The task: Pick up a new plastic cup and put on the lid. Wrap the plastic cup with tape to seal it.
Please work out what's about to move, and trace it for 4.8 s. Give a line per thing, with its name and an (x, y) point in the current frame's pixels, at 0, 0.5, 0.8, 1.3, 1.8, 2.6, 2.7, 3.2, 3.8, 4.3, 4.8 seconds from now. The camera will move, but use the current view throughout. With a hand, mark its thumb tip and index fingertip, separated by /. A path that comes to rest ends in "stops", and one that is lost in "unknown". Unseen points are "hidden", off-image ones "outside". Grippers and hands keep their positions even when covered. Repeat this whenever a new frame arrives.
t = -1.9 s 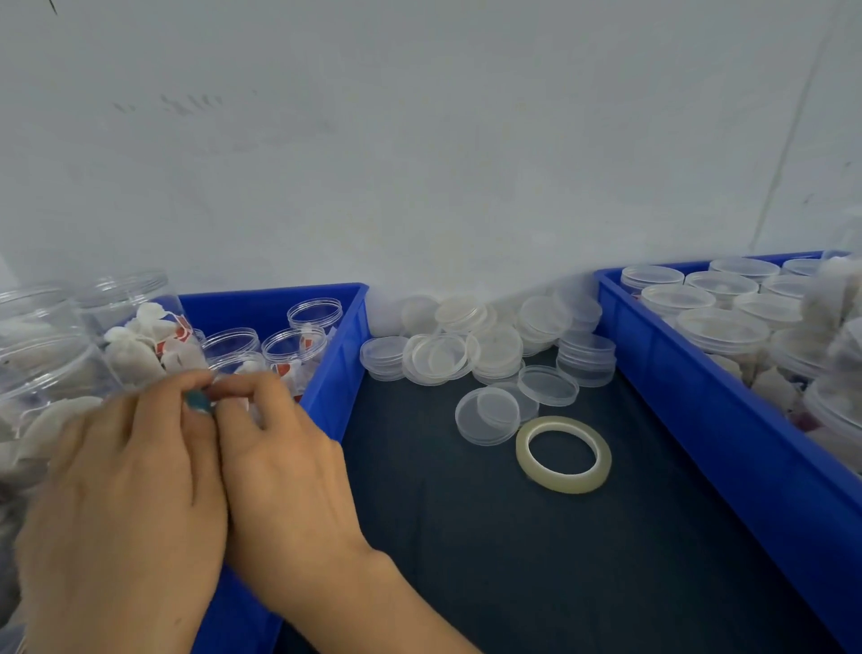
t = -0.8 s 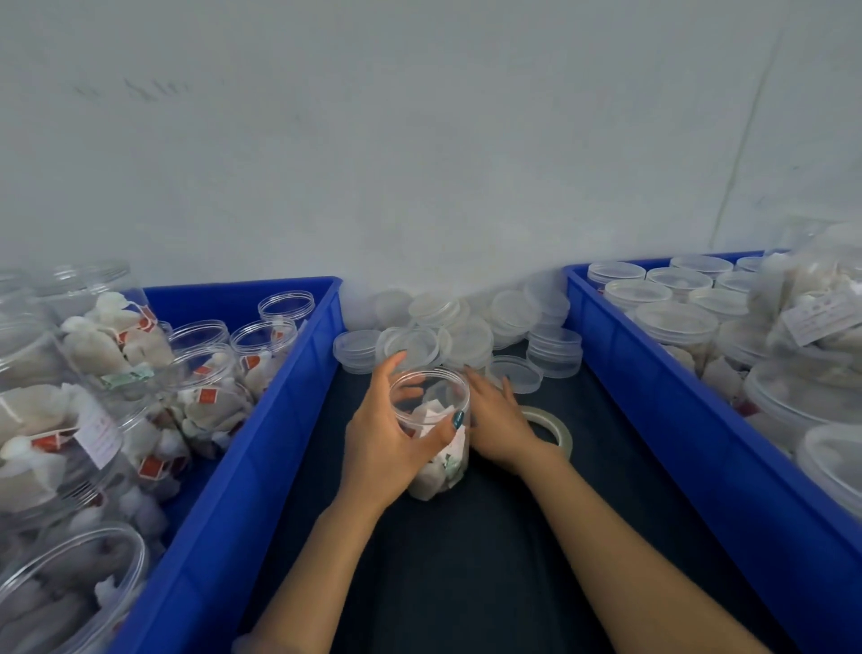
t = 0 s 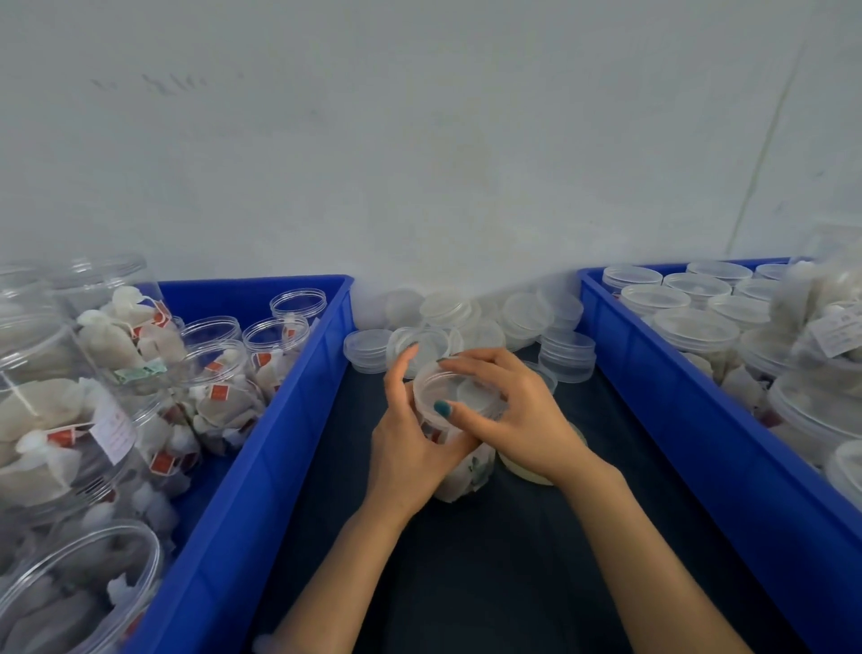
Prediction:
clear plastic cup of tea bags: (455, 445) (454, 438) (455, 433) (459, 412) (464, 480) (443, 434) (449, 429) (447, 400) stops
translucent round plastic lid: (455, 392) (458, 394) (453, 393) (438, 385) (449, 397) (438, 392) (446, 389) stops
roll of clear tape: (541, 454) (541, 454) (541, 454) (541, 454) (541, 454) (536, 442) (534, 431) (507, 385) (559, 369) (521, 383) (562, 383)
left hand: (484, 426)/(419, 344) (482, 420)/(443, 364) (484, 429)/(464, 374) (468, 390)/(451, 358) (441, 397)/(458, 363) (478, 418)/(434, 351) (490, 411)/(440, 349) (488, 408)/(469, 391) (507, 441)/(498, 449) (475, 414)/(465, 424) (410, 421)/(403, 434)
right hand: (442, 409)/(441, 364) (465, 480)/(465, 366) (438, 462)/(452, 381) (420, 439)/(472, 357) (453, 456)/(415, 425) (524, 478)/(531, 452) (531, 455)/(535, 451) (512, 420)/(495, 399) (547, 406)/(539, 385) (516, 436)/(502, 409) (551, 403)/(574, 428)

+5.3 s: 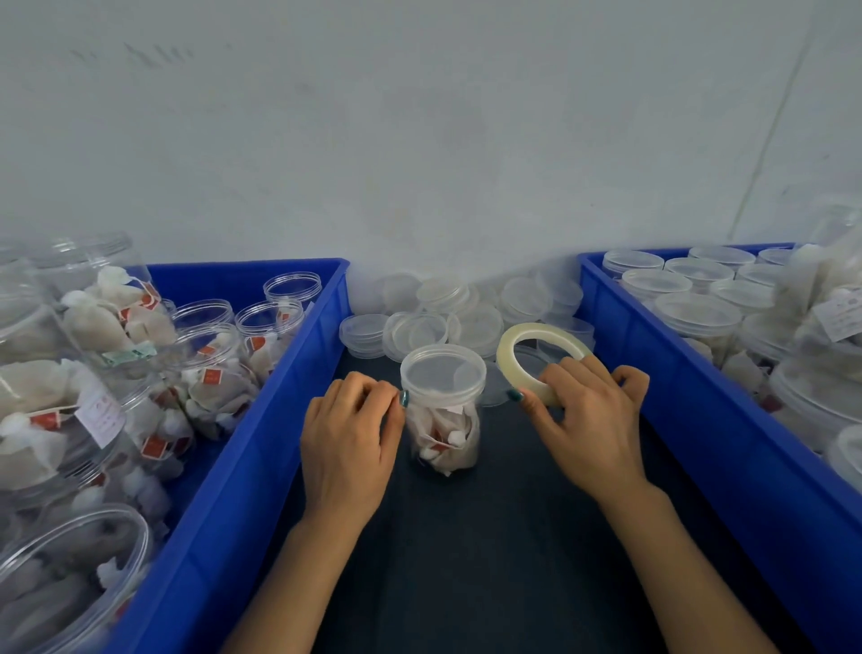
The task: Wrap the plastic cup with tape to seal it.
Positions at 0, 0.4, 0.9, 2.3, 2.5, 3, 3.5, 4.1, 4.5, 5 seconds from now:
clear plastic cup of tea bags: (443, 417) (454, 417) (461, 432) (462, 437) (467, 435) (472, 437) (474, 432) (475, 439) stops
translucent round plastic lid: (443, 372) (453, 369) (463, 381) (471, 383) (475, 383) (482, 386) (481, 386) (488, 386) (489, 383) (495, 388)
roll of clear tape: (545, 364) (537, 361) (552, 360) (541, 377) (548, 367) (549, 364) (555, 365) (548, 365) (558, 349) (566, 343)
left hand: (391, 396)/(386, 400) (502, 366)/(447, 318) (505, 418)/(483, 346) (510, 412)/(509, 366) (503, 423)/(514, 350) (528, 418)/(498, 342) (487, 434)/(501, 355) (522, 413)/(514, 375) (518, 409)/(512, 371) (530, 418)/(510, 357)
right hand: (522, 383)/(548, 407) (523, 376)/(537, 402) (532, 385)/(558, 406) (534, 403)/(543, 414) (539, 403)/(546, 407) (546, 407)/(545, 405) (519, 397)/(545, 391) (544, 391)/(538, 402) (537, 386)/(535, 386) (540, 356)/(544, 360)

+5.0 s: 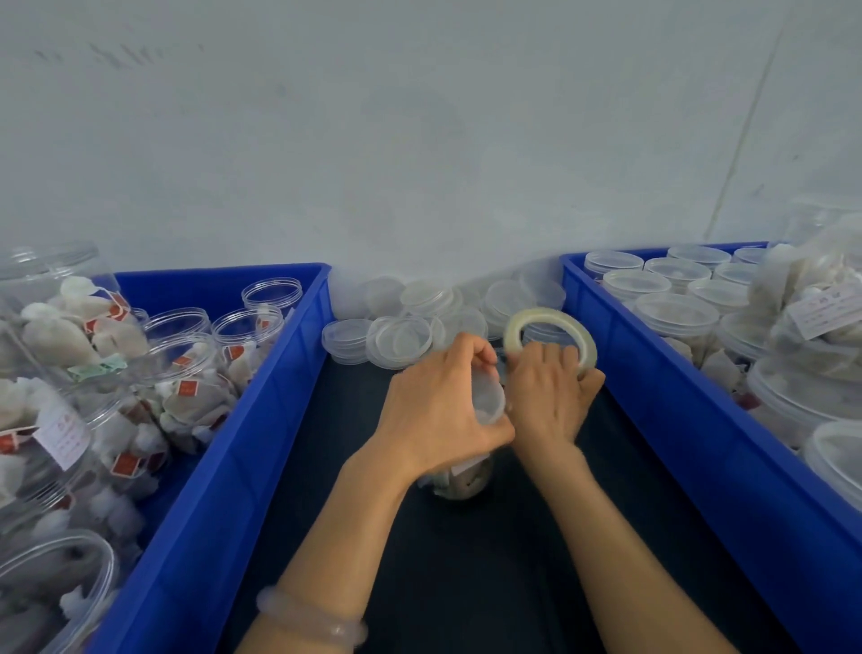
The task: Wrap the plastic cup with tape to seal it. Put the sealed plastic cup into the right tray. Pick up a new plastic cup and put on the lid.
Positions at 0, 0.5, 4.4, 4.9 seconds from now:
roll of clear tape: (550, 345) (547, 411) (502, 446) (502, 446)
left hand: (514, 423)/(493, 362) (522, 404)/(502, 396) unknown
right hand: (524, 359)/(528, 363) (518, 423)/(516, 435) (147, 536)/(96, 495) (265, 555)/(323, 387)

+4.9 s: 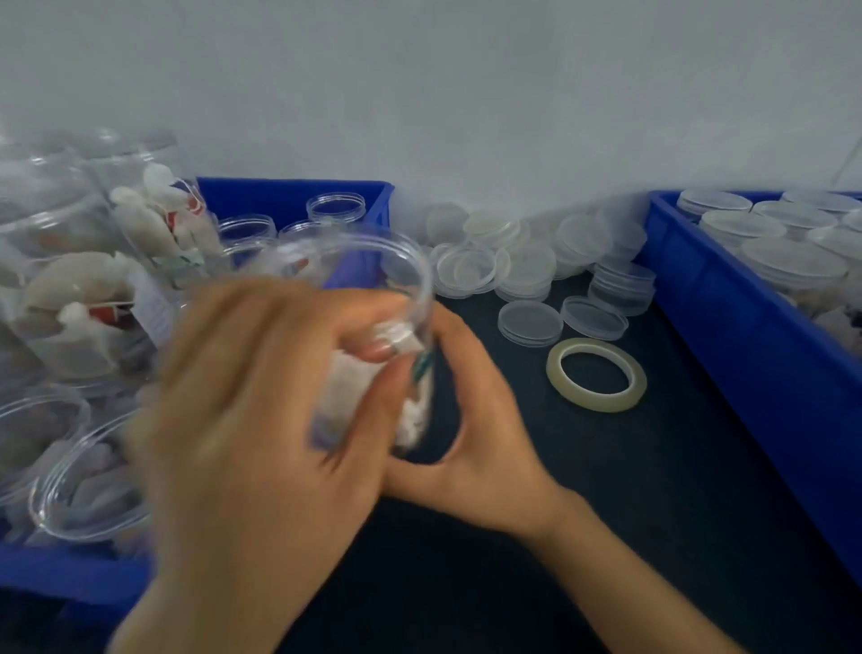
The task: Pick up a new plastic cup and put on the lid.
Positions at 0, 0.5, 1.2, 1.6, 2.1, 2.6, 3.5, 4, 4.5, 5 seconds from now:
roll of clear tape: (595, 373) (595, 373) (595, 373) (595, 373) (595, 373) (595, 373) (595, 373) (595, 373) (595, 373) (594, 352)
clear plastic cup of tea bags: (353, 344) (502, 363) (505, 359) (504, 359) (503, 358) (501, 365) (524, 337) (527, 346) (502, 332) (511, 346)
translucent round plastic lid: (529, 322) (529, 322) (529, 322) (521, 328) (523, 325) (500, 312) (550, 285) (548, 293) (503, 272) (516, 305)
right hand: (349, 444)/(407, 293) (530, 411)/(514, 335) (521, 344)/(532, 336) (509, 356)/(503, 316) (509, 358)/(505, 319) (493, 331)/(476, 289) (547, 281)/(525, 255) (544, 296)/(520, 267) (572, 294)/(554, 271) (579, 380)/(587, 376)

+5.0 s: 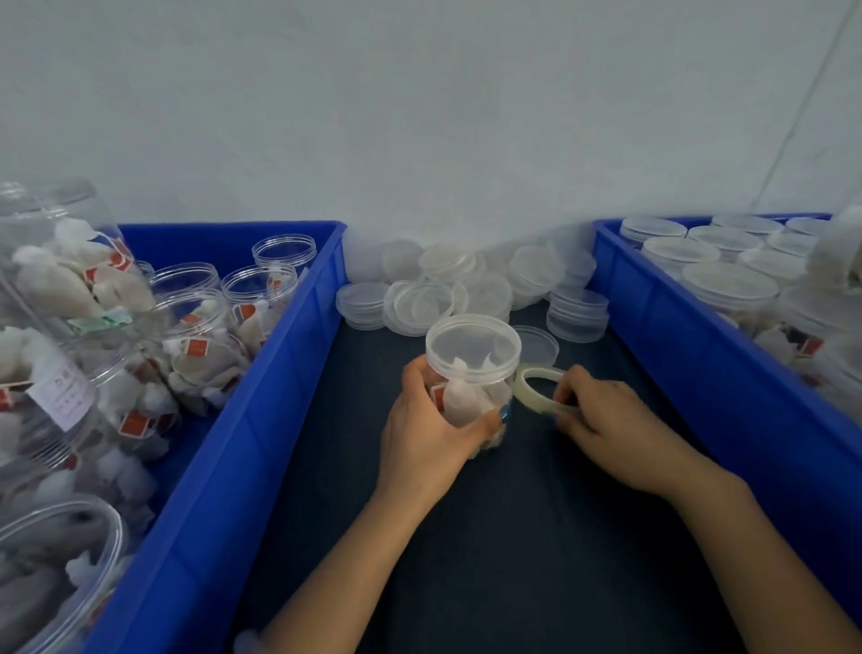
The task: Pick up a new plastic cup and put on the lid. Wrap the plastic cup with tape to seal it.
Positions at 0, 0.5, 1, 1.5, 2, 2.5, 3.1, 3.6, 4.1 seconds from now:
roll of clear tape: (555, 391) (564, 334) (540, 351) (566, 337) (556, 341) (619, 330) (593, 325) stops
left hand: (507, 415)/(441, 352) (507, 390)/(495, 360) (491, 381)/(479, 385) (518, 402)/(493, 414) (493, 381)/(467, 395) (460, 380)/(438, 390) (428, 373)/(411, 381) (476, 371)/(435, 298) (431, 269)/(456, 276)
right hand: (544, 417)/(552, 413) (554, 383)/(544, 373) (530, 402)/(525, 386) (549, 374)/(542, 363) (528, 383)/(544, 375) (594, 352)/(620, 369) (558, 348)/(586, 358) (550, 347)/(569, 351) (551, 347)/(568, 352)

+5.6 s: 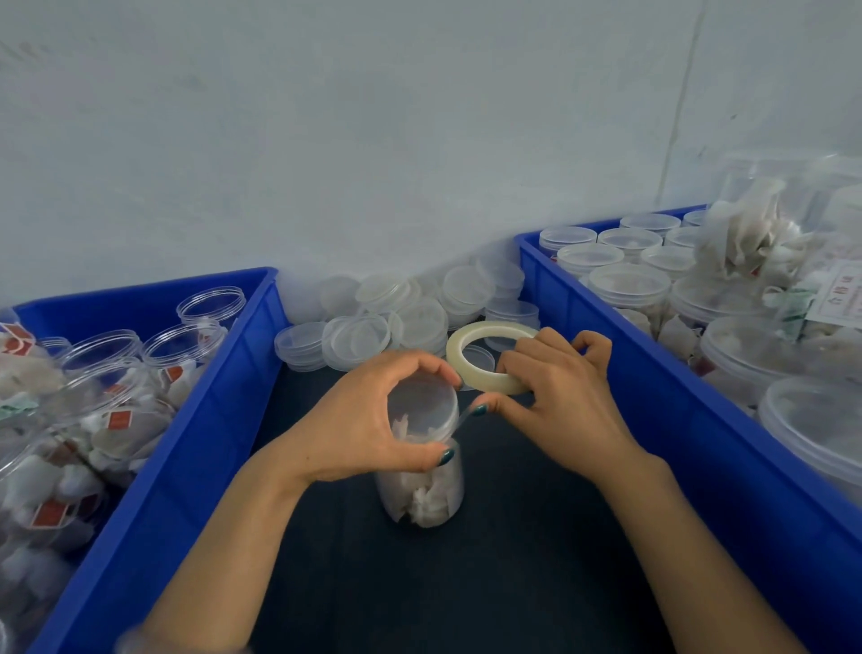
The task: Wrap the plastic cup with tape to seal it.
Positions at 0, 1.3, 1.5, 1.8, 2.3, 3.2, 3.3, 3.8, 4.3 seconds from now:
roll of clear tape: (497, 356) (469, 373) (469, 391) (469, 387) (464, 374) (452, 382) (459, 379) (452, 372) (464, 377)
clear plastic cup of tea bags: (420, 461) (403, 474) (403, 475) (393, 472) (392, 472) (384, 482) (384, 481) (378, 479) (389, 482)
translucent round plastic lid: (418, 407) (399, 420) (404, 417) (388, 412) (389, 414) (379, 424) (379, 423) (372, 423) (385, 429)
left hand: (446, 455)/(461, 384) (416, 473)/(447, 389) (481, 445)/(447, 399) (436, 443)/(433, 367) (434, 460)/(415, 337) (429, 451)/(425, 402) (430, 451)/(419, 377) (409, 473)/(394, 364) (423, 487)/(426, 379)
right hand: (474, 394)/(502, 395) (442, 413)/(484, 412) (451, 428)/(480, 425) (464, 410)/(477, 411) (445, 407)/(469, 411) (446, 416)/(467, 420) (448, 413)/(471, 417) (437, 412)/(469, 413) (428, 416)/(460, 408)

